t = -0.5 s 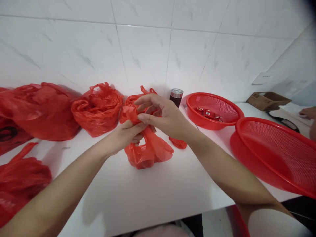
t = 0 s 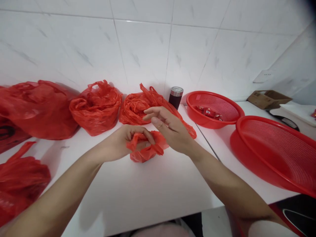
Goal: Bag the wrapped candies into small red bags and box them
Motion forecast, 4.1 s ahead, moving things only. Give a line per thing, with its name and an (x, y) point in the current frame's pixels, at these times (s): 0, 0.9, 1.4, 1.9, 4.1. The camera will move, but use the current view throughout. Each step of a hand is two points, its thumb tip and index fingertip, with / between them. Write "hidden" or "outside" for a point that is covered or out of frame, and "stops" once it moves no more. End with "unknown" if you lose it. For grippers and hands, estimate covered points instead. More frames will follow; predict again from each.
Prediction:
small red plastic bag: (147, 147) (152, 157) (156, 160) (159, 155) hidden
small red plastic bag: (185, 126) (185, 126) (185, 126) (185, 126) (179, 131)
left hand: (145, 144)/(151, 146) (132, 148)/(136, 150) (140, 151)/(147, 144) (145, 143)/(148, 141) unknown
right hand: (153, 123)/(144, 118) (180, 142)/(179, 146) (165, 150)/(168, 152) (172, 150)/(169, 149) (182, 140)/(183, 135)

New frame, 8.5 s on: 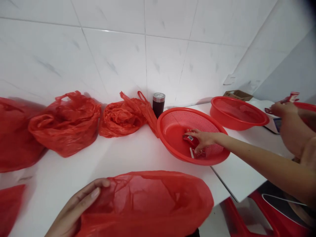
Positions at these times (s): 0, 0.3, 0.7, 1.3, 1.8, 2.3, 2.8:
small red plastic bag: hidden (155, 199) (156, 196) (159, 196) (160, 192) (159, 192) (156, 199)
handful of red wrapped candies: (191, 138) (192, 138) (195, 134) (147, 186) stops
handful of red wrapped candies: (198, 152) (198, 152) (198, 152) (198, 152) (192, 147) (191, 144) (165, 200)
right hand: (195, 152)/(184, 134) (197, 154)/(186, 140) (193, 139)/(192, 133) (159, 178)/(152, 167) (189, 154)/(182, 135) (186, 142)/(181, 140) (178, 156)/(173, 149)

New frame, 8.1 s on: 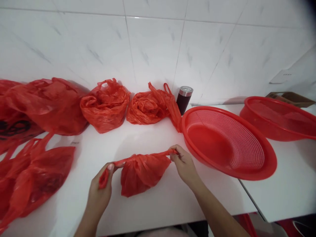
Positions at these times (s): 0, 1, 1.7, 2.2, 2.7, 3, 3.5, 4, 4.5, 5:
small red plastic bag: (143, 172) (151, 165) (150, 159) (145, 162) (151, 162) (144, 153) (53, 169) (78, 157) stops
small red plastic bag: (173, 109) (173, 109) (173, 109) (173, 109) (173, 109) (173, 109) (173, 109) (170, 128) (159, 164) (156, 161)
left hand: (113, 166)/(120, 166) (138, 151)/(142, 149) (142, 142)/(140, 143) (121, 146)/(120, 154) (134, 148)/(131, 138) (133, 150)/(133, 151) (57, 160)/(49, 156) (136, 153)/(141, 148) (151, 163)/(155, 162) (124, 162)/(126, 170)
right hand: (171, 152)/(168, 155) (164, 156)/(157, 151) (159, 150)/(159, 150) (163, 146)/(166, 158) (165, 145)/(168, 157) (171, 140)/(170, 147) (171, 139)/(171, 142) (168, 154)/(164, 146) (178, 151)/(173, 150) (172, 150)/(176, 159)

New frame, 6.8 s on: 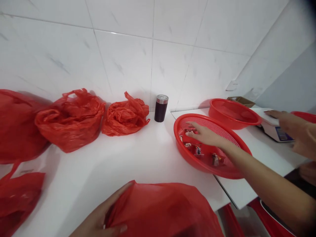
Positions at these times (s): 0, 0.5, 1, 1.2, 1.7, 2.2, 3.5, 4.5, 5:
small red plastic bag: (163, 212) (164, 203) (159, 197) (169, 195) (169, 195) (168, 196) (157, 185) (156, 187) (137, 178)
red plastic colander basket: (211, 145) (204, 141) stops
handful of red wrapped candies: (191, 144) (183, 139) (188, 146) (188, 146) (177, 138) (179, 133) (157, 179) (157, 179) hidden
red and gold wrapped candy: (216, 159) (216, 159) (213, 158) (206, 155) (199, 148) (193, 143) hidden (150, 196) hidden
left hand: (122, 223)/(128, 184) (127, 211)/(127, 178) (126, 205)/(126, 178) (136, 199)/(134, 176) (137, 201)/(136, 176) (135, 199)/(133, 174) (131, 190)/(125, 172) (125, 208)/(128, 219) (74, 149)/(84, 146)
right hand: (186, 134)/(186, 123) (179, 148)/(174, 139) (217, 167)/(199, 144) (205, 165)/(193, 141) (176, 146)/(172, 134) (178, 132)/(178, 130) unknown

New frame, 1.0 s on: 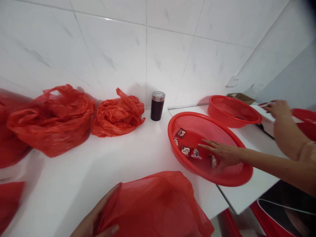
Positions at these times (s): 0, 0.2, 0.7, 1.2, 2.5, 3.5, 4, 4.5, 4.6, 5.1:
small red plastic bag: (153, 207) (164, 206) (164, 205) (163, 207) (152, 195) (152, 199) (112, 212) (93, 203) (92, 214) (80, 223)
handful of red wrapped candies: (185, 146) (185, 146) (175, 138) (177, 132) (151, 188) (151, 188) hidden hidden hidden hidden
red and gold wrapped candy: (213, 161) (205, 157) (197, 149) (192, 143) hidden (142, 210) hidden hidden hidden hidden
left hand: (116, 217)/(118, 185) (127, 210)/(127, 182) (129, 212)/(128, 182) (125, 212)/(125, 181) (120, 203)/(115, 179) (111, 228)/outside (21, 170)/(45, 162) outside outside (66, 145)/(85, 158)
right hand: (217, 169)/(198, 145) (205, 167)/(192, 141) (174, 146)/(169, 134) (176, 132)/(176, 129) unknown

